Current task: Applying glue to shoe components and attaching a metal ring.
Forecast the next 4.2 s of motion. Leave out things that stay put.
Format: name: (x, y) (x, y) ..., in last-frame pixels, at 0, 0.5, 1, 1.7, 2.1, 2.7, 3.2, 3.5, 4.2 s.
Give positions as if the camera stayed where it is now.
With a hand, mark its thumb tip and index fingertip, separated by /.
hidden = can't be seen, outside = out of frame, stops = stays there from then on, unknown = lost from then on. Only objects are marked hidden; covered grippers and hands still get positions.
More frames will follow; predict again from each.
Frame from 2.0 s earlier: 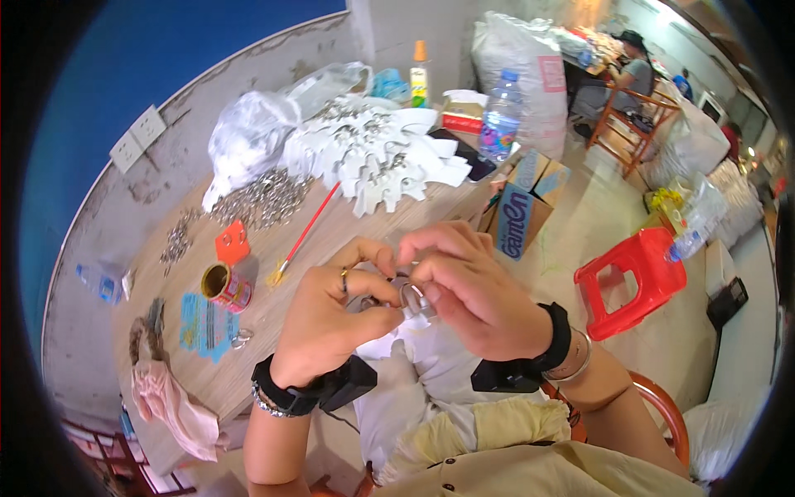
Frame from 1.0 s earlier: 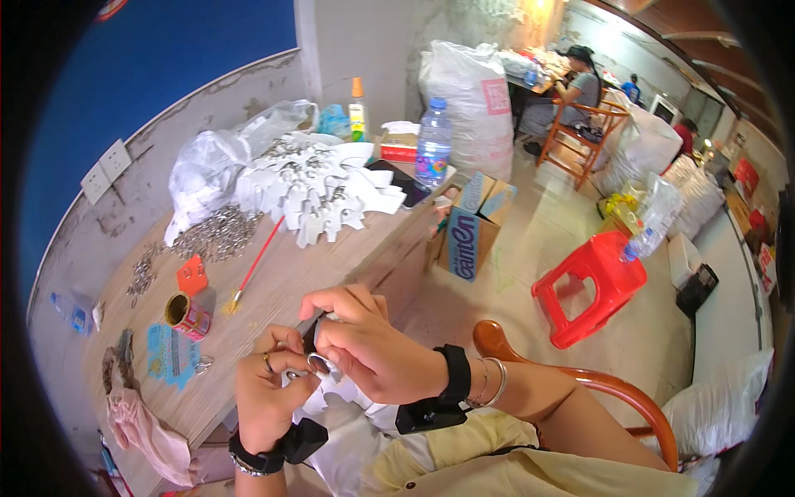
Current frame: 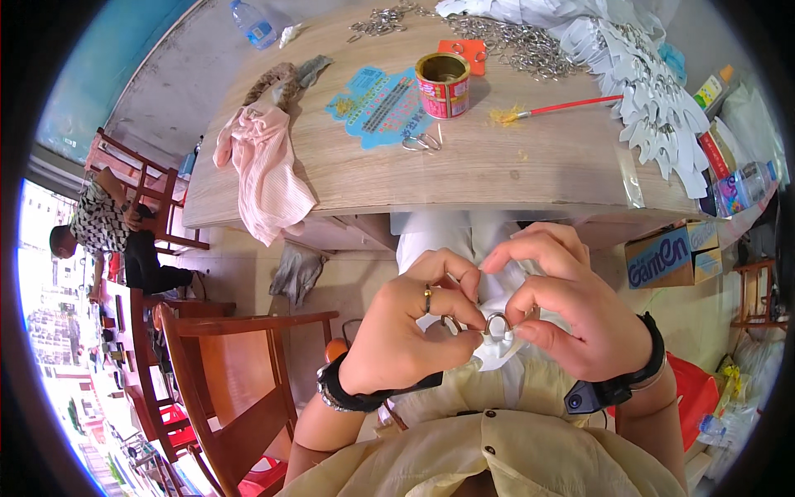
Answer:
white shoe upper piece: (497, 348) (522, 377) (528, 389) (511, 365) (510, 360) (511, 360) (509, 360) (513, 355) (518, 361)
metal ring: (497, 326) (522, 359) (535, 367) (515, 343) (515, 339) (514, 341) (513, 337) (515, 332) (520, 339)
left hand: (471, 345)/(483, 335) (492, 377)/(503, 371) (510, 385)/(516, 379) (491, 360)/(503, 351) (493, 353)/(504, 344) (492, 353)/(504, 346) (494, 355)/(504, 344) (493, 351)/(501, 340) (502, 358)/(510, 347)
right hand: (519, 329)/(525, 325) (544, 362)/(542, 354) (551, 373)/(546, 367) (529, 354)/(528, 342) (528, 344)/(527, 335) (527, 347)/(526, 340) (527, 345)/(525, 340) (533, 335)/(529, 333) (537, 346)/(537, 343)

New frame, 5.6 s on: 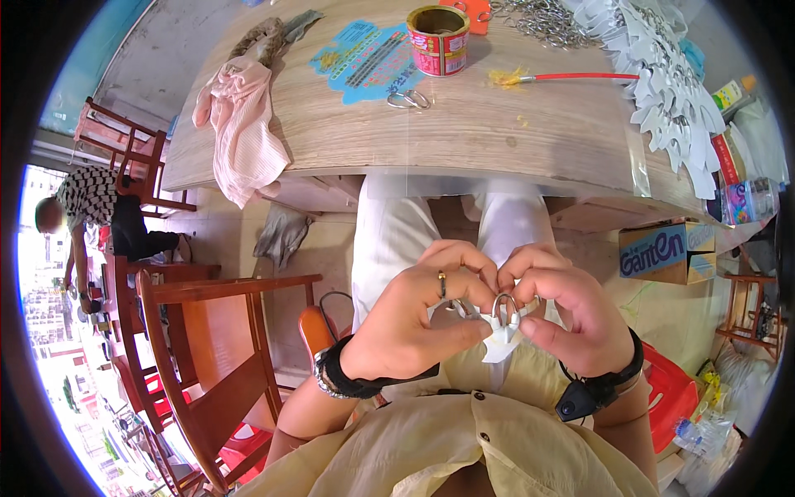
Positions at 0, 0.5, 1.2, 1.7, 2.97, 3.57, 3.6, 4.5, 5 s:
white shoe upper piece: (501, 340) (507, 354) (505, 366) (517, 373) (525, 357) (531, 356) (530, 355) (531, 352) (519, 351)
metal ring: (504, 308) (509, 327) (506, 348) (527, 353) (534, 329) (540, 331) (539, 331) (534, 317) (522, 319)
left hand: (480, 336)/(493, 319) (484, 355)/(500, 338) (480, 359)/(487, 360) (498, 370)/(510, 364) (507, 340)/(517, 338) (516, 343)/(529, 339) (515, 342)/(527, 339) (507, 369)/(506, 342) (498, 377)/(495, 350)
right hand: (525, 330)/(520, 315) (526, 346)/(527, 332) (527, 365)/(527, 354) (539, 363)/(540, 357) (552, 347)/(552, 337) (557, 344)/(563, 335) (554, 341)/(561, 333) (562, 317)/(553, 310) (550, 320)/(540, 315)

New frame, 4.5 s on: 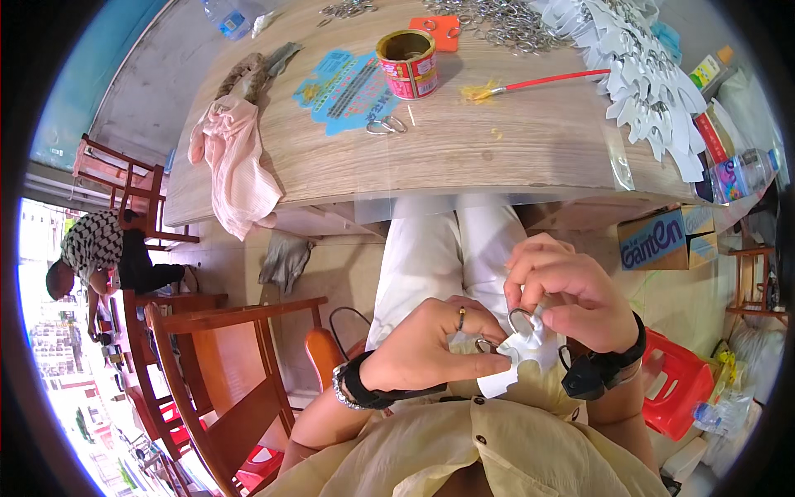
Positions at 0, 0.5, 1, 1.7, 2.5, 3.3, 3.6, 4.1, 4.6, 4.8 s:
white shoe upper piece: (522, 355) (510, 356) (504, 364) (507, 358) (524, 344) (459, 322) (467, 332) (469, 339) (473, 344) (475, 346)
metal ring: (520, 322) (508, 325) (503, 332) (499, 335) (537, 313) (508, 302) (504, 319) (502, 323) (500, 327) (499, 329)
left hand: (500, 374)/(498, 348) (491, 382)/(487, 357) (483, 389)/(487, 367) (493, 373)/(483, 362) (497, 378)/(499, 345) (473, 326)/(472, 309) (482, 343)/(479, 321) (486, 354)/(482, 332) (490, 353)/(476, 344) (492, 354)/(478, 345)
right hand: (548, 320)/(538, 314) (536, 323)/(526, 320) (532, 332)/(523, 327) (529, 334)/(521, 329) (559, 315)/(549, 309) (552, 316)/(538, 284) (507, 334)/(523, 319) (510, 334)/(523, 328) (506, 337)/(512, 326) (507, 340)/(511, 322)

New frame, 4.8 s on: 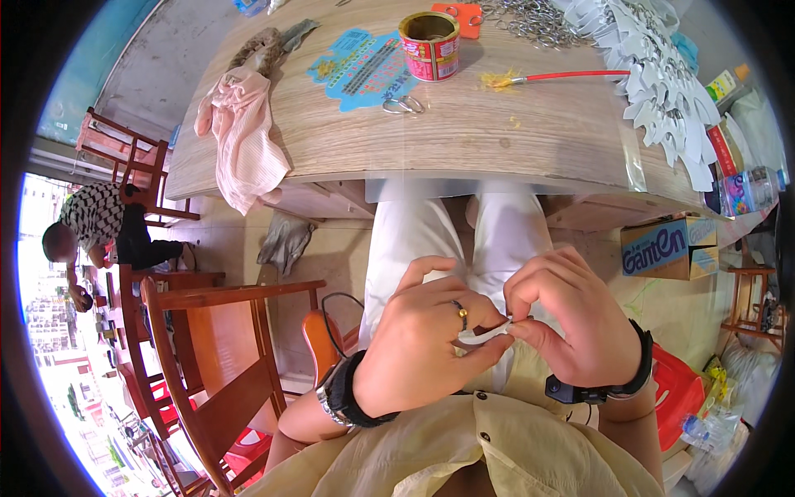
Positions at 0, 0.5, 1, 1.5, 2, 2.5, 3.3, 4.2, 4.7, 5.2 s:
white shoe upper piece: (483, 335) (479, 337) (482, 332) (480, 340) (479, 341) (482, 338) (454, 287) (482, 191) (485, 188) (494, 194)
metal ring: (509, 319) (517, 326) (526, 333) (511, 339) (511, 339) (523, 336) (505, 270) (510, 197) stops
red-handled glue brush: (563, 75) (563, 75) (563, 75) (563, 75) (563, 75) (563, 75) (563, 75) (535, 55) (534, 67) (606, 0)
left hand: (499, 345)/(486, 335) (498, 353)/(501, 339) (484, 348)/(501, 333) (501, 363)/(495, 337) (507, 363)/(498, 344) (509, 367)/(498, 344) (472, 299)/(470, 280) (481, 199)/(485, 182) (483, 195)/(484, 180) (486, 193)/(489, 174)
right hand: (516, 331)/(522, 312) (508, 341)/(518, 315) (536, 316)/(540, 315) (506, 332)/(530, 328) (508, 337)/(534, 332) (513, 329)/(536, 326) (546, 241)/(533, 226) (535, 37)/(536, 53) (540, 72)/(538, 67) (605, 12)/outside

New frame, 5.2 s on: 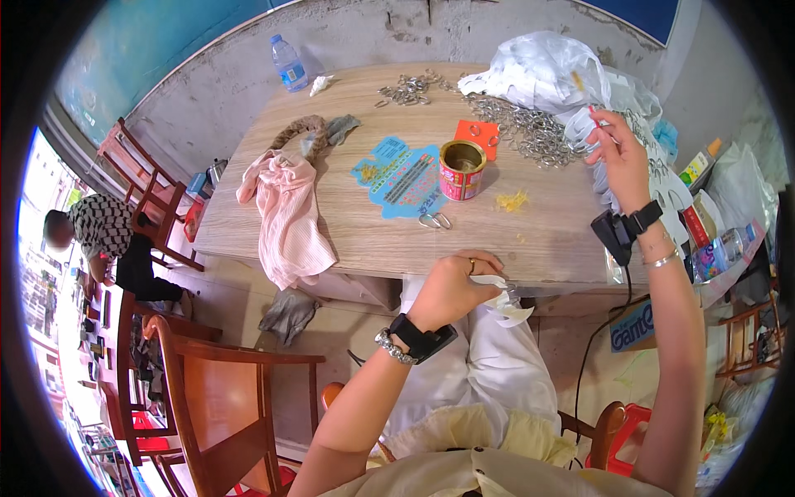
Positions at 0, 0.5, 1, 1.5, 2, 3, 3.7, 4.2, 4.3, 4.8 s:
white shoe upper piece: (501, 294) (496, 288) (499, 290) (498, 287) (496, 287) (508, 389) (503, 397) (500, 392) stops
metal ring: (513, 294) (511, 290) (513, 293) (511, 292) (511, 292) (548, 385) (548, 391) hidden hidden hidden
red-handled glue brush: (600, 124) (581, 185) (557, 175) (550, 176) (569, 176) (647, 334) (640, 329) (635, 333) (633, 339) (627, 331)
left hand: (494, 294)/(497, 279) (493, 294)/(496, 279) (495, 293)/(496, 280) (495, 293)/(496, 280) (494, 293)/(497, 276) (523, 409)/(513, 394) (519, 420)/(511, 397) (519, 416)/(508, 397) (518, 414)/(507, 394) (520, 409)/(510, 389)
right hand: (598, 134)/(589, 114) (549, 182)/(540, 177) (529, 182)/(536, 189) (524, 185)/(532, 196) (560, 164)/(554, 182) (670, 327)/(638, 321) (649, 319)/(620, 328) (642, 329)/(619, 334) (642, 337)/(618, 337) (630, 330)/(613, 334)

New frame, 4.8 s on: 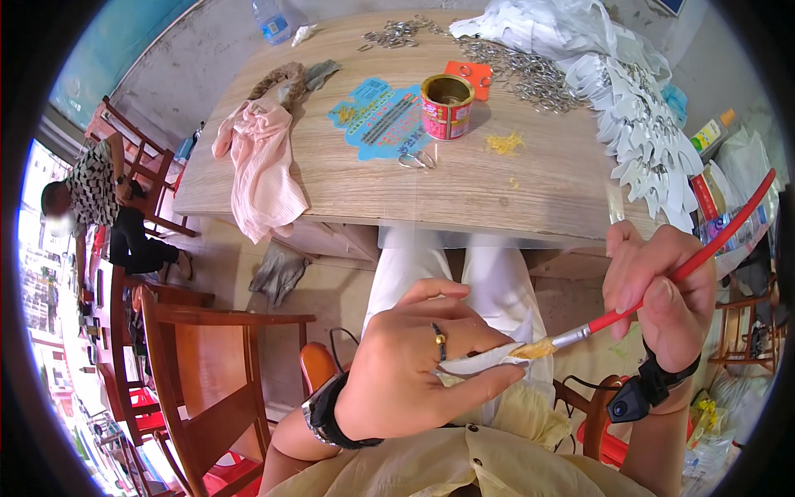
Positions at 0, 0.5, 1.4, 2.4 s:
white shoe upper piece: (482, 362) (484, 367) (487, 371) (463, 353)
red-handled glue brush: (653, 294) (651, 275) (646, 259) (566, 194)
left hand: (508, 384)/(496, 359) (509, 389)/(502, 364) (511, 393)/(507, 372) (482, 372)/(485, 356)
right hand: (654, 294)/(627, 298) (641, 281)/(621, 292) (652, 240)/(623, 276) (559, 179)/(544, 156)

